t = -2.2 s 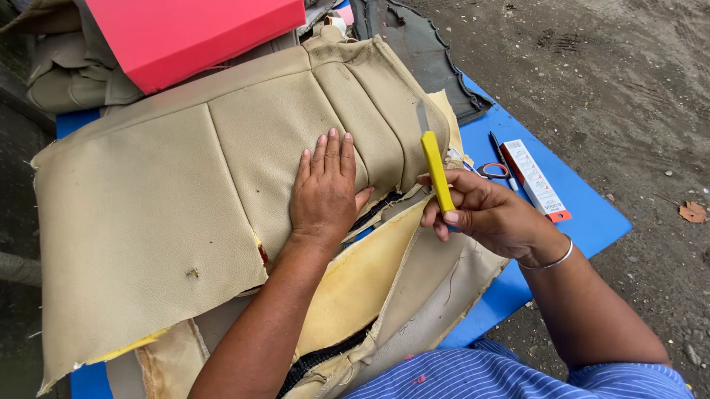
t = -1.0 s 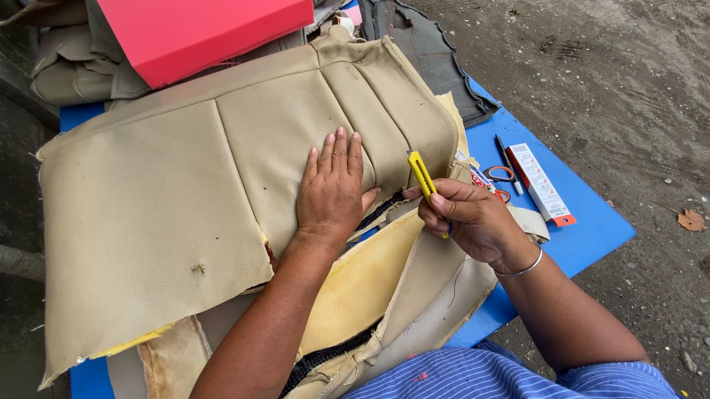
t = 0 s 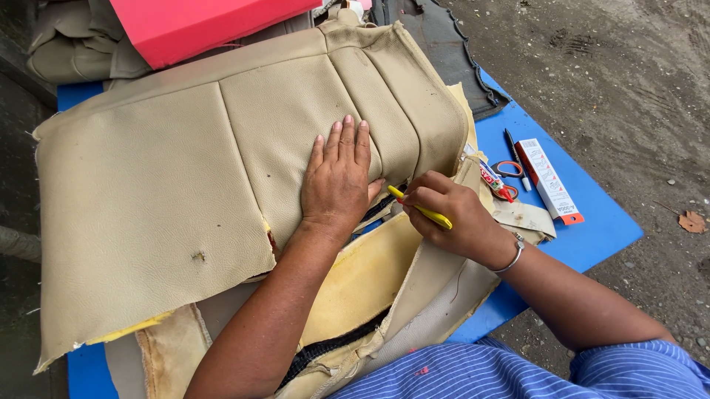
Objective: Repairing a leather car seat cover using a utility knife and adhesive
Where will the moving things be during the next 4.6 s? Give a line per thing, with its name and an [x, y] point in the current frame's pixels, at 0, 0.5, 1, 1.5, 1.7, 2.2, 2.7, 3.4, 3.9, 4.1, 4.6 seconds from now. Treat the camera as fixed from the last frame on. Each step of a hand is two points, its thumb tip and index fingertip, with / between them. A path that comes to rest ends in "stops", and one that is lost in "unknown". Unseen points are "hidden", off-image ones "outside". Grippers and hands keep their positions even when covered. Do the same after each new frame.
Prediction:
yellow utility knife: [420, 207] [429, 192] [410, 217] [393, 212] [379, 236] [348, 238] [343, 264] [311, 321] [284, 368] [280, 292] [254, 266]
beige leather seat cover: [246, 164] [246, 164] [256, 170] [262, 170] [265, 167] [267, 169] [270, 165] [265, 167] [266, 159] stops
left hand: [379, 186]/[363, 125] [377, 187]/[364, 125] [352, 186]/[364, 132] [299, 228]/[303, 154] [300, 221]/[301, 159] [301, 223]/[300, 160] [207, 293]/[193, 221] [202, 274]/[212, 222] [214, 264]/[223, 229] [215, 255]/[194, 212] [175, 289]/[154, 233]
right hand: [404, 212]/[403, 208] [414, 194]/[410, 192] [397, 216]/[394, 220] [382, 215]/[381, 218] [372, 239]/[374, 243] [340, 241]/[344, 246] [324, 267]/[330, 264] [202, 284]/[202, 281] [249, 396]/[265, 358] [251, 319]/[244, 316] [240, 275]/[242, 272]

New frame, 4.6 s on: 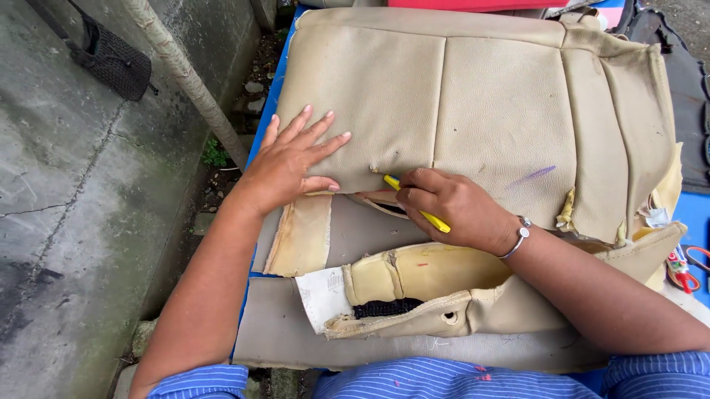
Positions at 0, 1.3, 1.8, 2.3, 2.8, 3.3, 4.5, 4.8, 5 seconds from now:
yellow utility knife: [417, 204] [373, 220] [399, 248] [426, 246] [482, 259] [537, 159] [488, 222] [530, 241] [530, 213]
left hand: [338, 191]/[345, 141] [329, 187]/[357, 148] [388, 180]/[396, 132] [378, 181]/[394, 134] [385, 178]/[439, 156] [392, 194]/[445, 145] [434, 182]/[483, 144] [434, 178]/[482, 176] [431, 180]/[471, 178]
right hand: [404, 205]/[404, 204] [369, 218]/[372, 216] [382, 247]/[383, 242] [402, 251]/[402, 244] [414, 261]/[426, 253] [466, 184]/[472, 132] [455, 222]/[458, 217] [468, 253]/[470, 244] [480, 220]/[481, 213]

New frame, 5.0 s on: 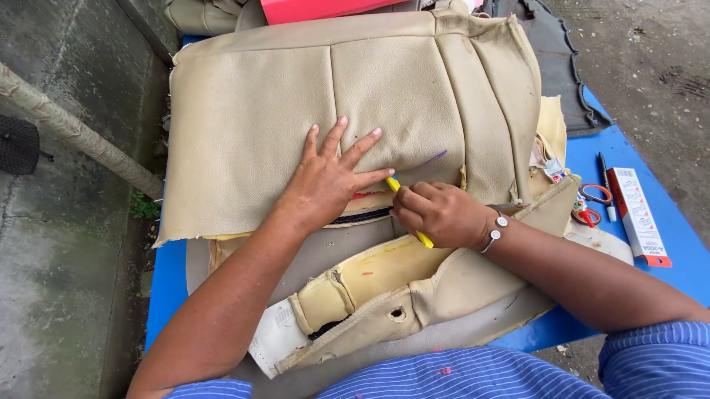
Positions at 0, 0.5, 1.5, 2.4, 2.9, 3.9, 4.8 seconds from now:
yellow utility knife: [409, 212] [408, 221] [607, 216] stops
beige leather seat cover: [355, 131] [353, 133] [348, 132] [349, 129] [353, 131] [358, 115] [352, 129]
left hand: [349, 187]/[384, 177] [373, 192]/[397, 176] [374, 192]/[402, 177] [373, 181]/[413, 174] [363, 214]/[416, 177] [369, 173]/[372, 172] [367, 196]/[372, 193]
right hand: [398, 216]/[398, 209] [400, 225]/[406, 223] [465, 285]/[452, 265] [542, 227]/[538, 206] [458, 338]/[431, 304] [432, 289]/[431, 288] [460, 241]/[458, 217]

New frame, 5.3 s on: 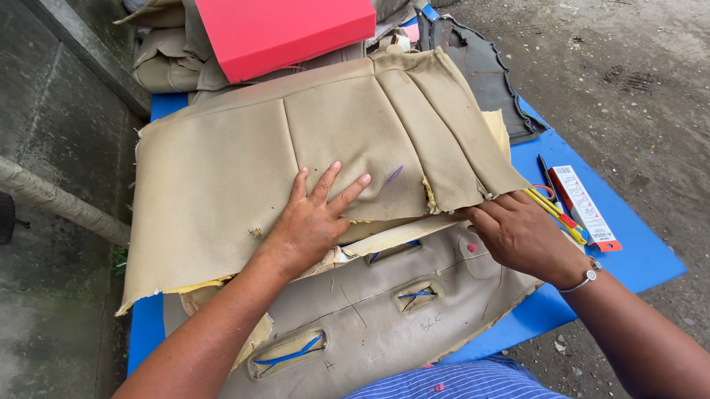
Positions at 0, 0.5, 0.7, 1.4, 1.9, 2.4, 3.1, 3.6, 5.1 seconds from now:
left hand: [337, 229]/[339, 225] [338, 229]/[335, 229] [331, 247]/[336, 240] [426, 165]/[433, 148] [438, 190]/[452, 183] [421, 192]/[459, 182] [427, 193]/[452, 180] [425, 201]/[446, 186] [378, 199]/[375, 192]
right hand: [471, 224]/[469, 219] [372, 228]/[342, 166] [365, 219]/[347, 166] [359, 215]/[350, 175] [389, 238]/[379, 207] [452, 222]/[435, 199] [438, 236]/[430, 235] [481, 204]/[470, 199] [456, 154]/[463, 149]

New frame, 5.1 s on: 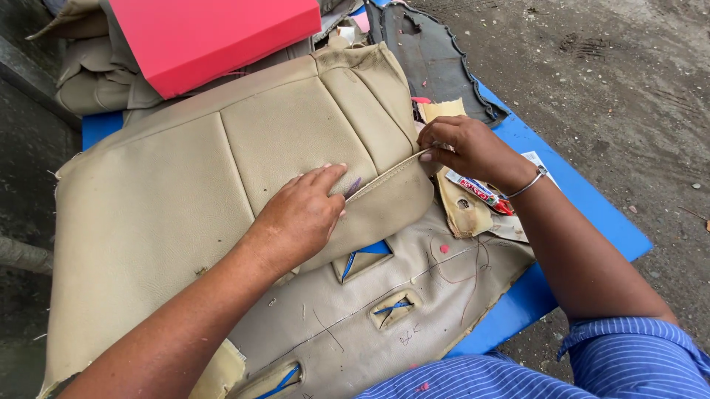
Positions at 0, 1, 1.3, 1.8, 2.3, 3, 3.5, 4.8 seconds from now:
left hand: [343, 213]/[339, 205] [249, 270]/[250, 258] [259, 254]/[254, 255] [250, 239]/[243, 244] [182, 293]/[185, 275] [182, 287]/[180, 285] [189, 292]/[188, 293] [148, 378]/[141, 372]
right hand: [419, 155]/[426, 149] [342, 200]/[348, 191] [342, 195]/[350, 187] [314, 203]/[324, 191] [255, 242]/[268, 229] [234, 279]/[232, 259] [220, 256]/[231, 245] [223, 252]/[229, 243]

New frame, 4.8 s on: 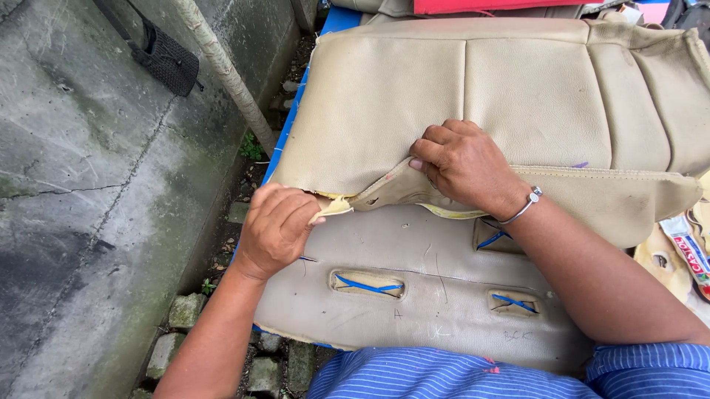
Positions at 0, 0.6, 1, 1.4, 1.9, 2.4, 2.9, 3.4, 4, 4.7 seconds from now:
beige leather seat cover: [483, 120] [481, 115] [481, 113] [482, 118] [483, 115] [481, 120] [482, 137] [486, 143] [487, 144] [486, 138]
left hand: [323, 215]/[320, 207] [330, 153]/[326, 158] [342, 205]/[334, 206] [360, 199]/[351, 195] [293, 225]/[310, 216] [298, 240]/[309, 237] [294, 224]/[299, 217] [291, 215]/[292, 221] [292, 211]/[299, 210] [301, 164]/[293, 169]
right hand: [411, 160]/[419, 157] [413, 165]/[419, 156] [412, 156]/[421, 156] [413, 153]/[427, 155] [415, 152]/[429, 154] [415, 155]/[429, 156] [447, 190]/[454, 188] [446, 303]/[459, 298] [376, 249]/[374, 212] [360, 234]/[351, 197]

